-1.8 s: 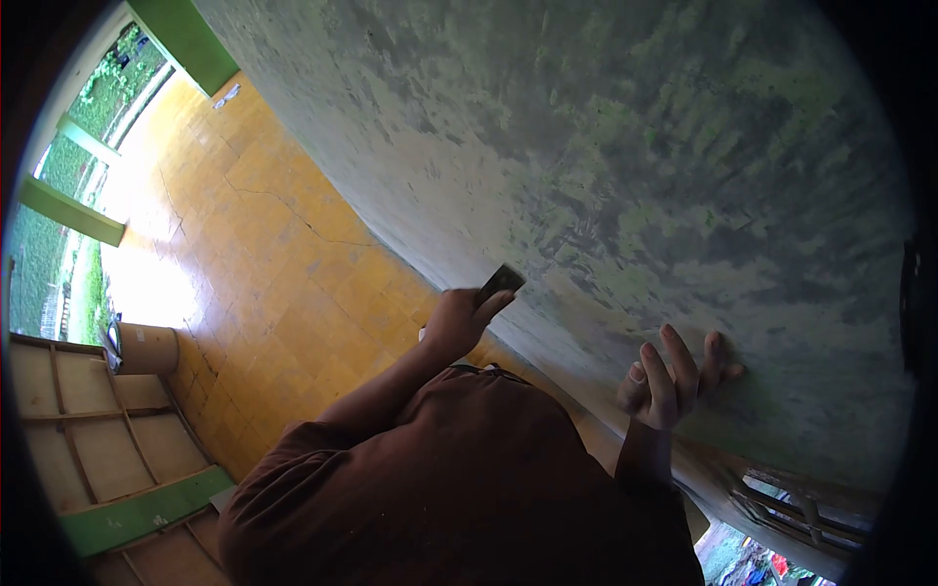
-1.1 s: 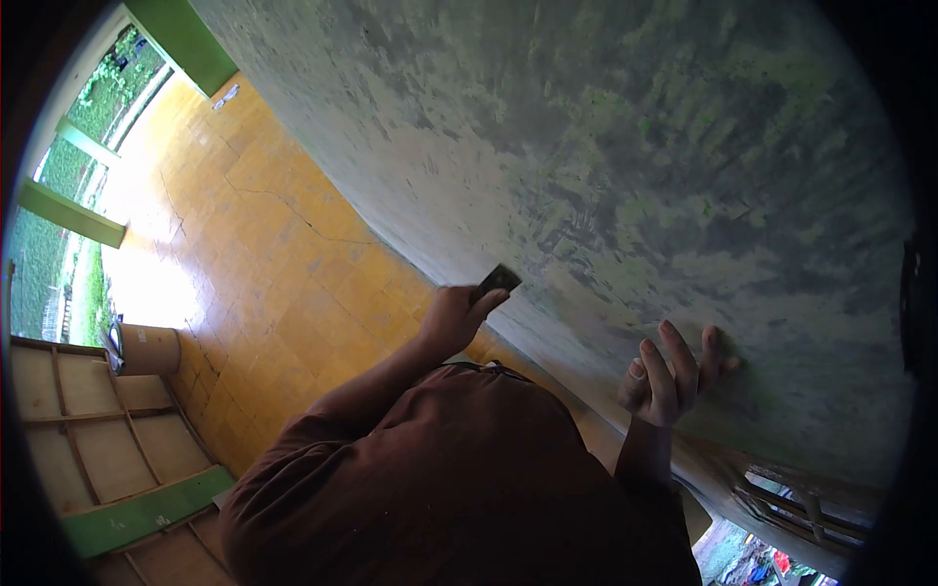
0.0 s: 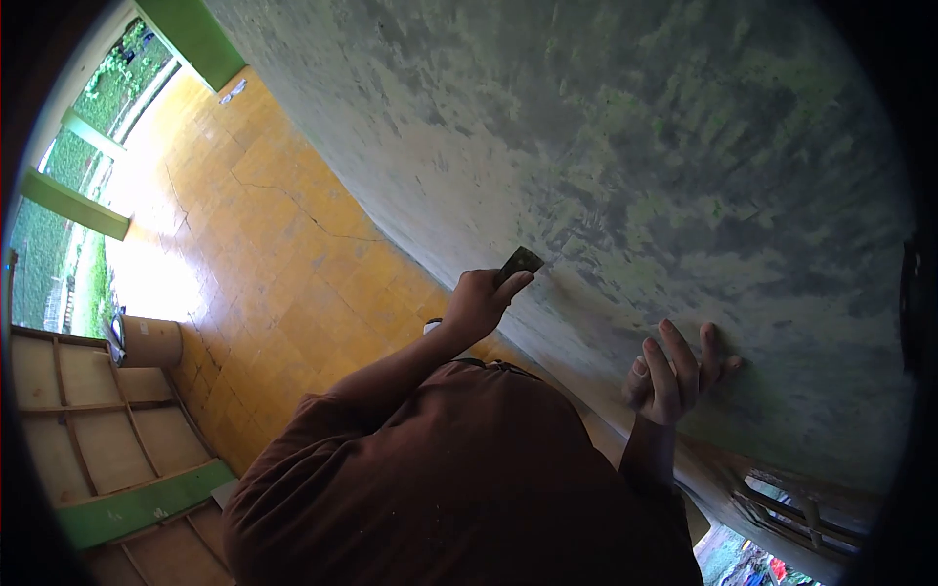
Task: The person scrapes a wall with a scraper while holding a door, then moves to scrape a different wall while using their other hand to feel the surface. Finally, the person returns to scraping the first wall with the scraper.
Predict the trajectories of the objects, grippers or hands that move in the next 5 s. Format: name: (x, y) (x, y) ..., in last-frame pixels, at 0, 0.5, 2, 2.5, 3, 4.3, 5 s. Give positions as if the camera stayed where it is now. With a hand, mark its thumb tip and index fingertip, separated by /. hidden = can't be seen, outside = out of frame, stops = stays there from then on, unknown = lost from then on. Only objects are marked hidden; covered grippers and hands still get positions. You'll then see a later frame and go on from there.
metal paint scraper: (514, 268) (512, 269) (520, 271) (528, 262) hidden (529, 320) (526, 315)
left hand: (526, 276)/(500, 306) (523, 278)/(498, 307) (525, 284)/(502, 315) (537, 269)/(512, 301) (545, 335)/(566, 332) (381, 101)/(340, 57) (377, 105)/(336, 60)
right hand: (646, 364)/(649, 341) (645, 364)/(647, 342) (641, 361)/(642, 341) (642, 357)/(645, 339) (524, 367)/(539, 337) (517, 315)/(509, 320) (518, 313)/(506, 320)

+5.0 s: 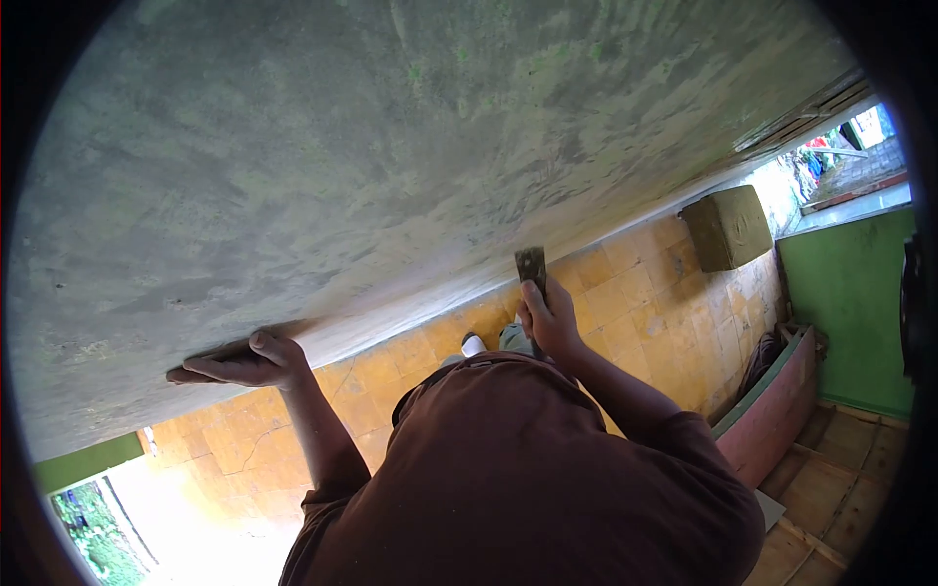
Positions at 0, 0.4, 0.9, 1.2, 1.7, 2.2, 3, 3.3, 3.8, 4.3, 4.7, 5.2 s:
metal paint scraper: (533, 275) (530, 281) (543, 283) (542, 284) (539, 266) (542, 252) (546, 255) (541, 252) (549, 258) (537, 281) (538, 285) (536, 251)
right hand: (528, 282)/(528, 296) (528, 282)/(530, 299) (536, 282)/(538, 296) (535, 287)/(538, 304) (531, 274)/(533, 290) (534, 261)/(534, 279) (537, 264)/(535, 280) (535, 259)/(534, 278) (540, 266)/(540, 285) (531, 278)/(533, 294) (533, 281)/(536, 298) (527, 266)/(530, 287)

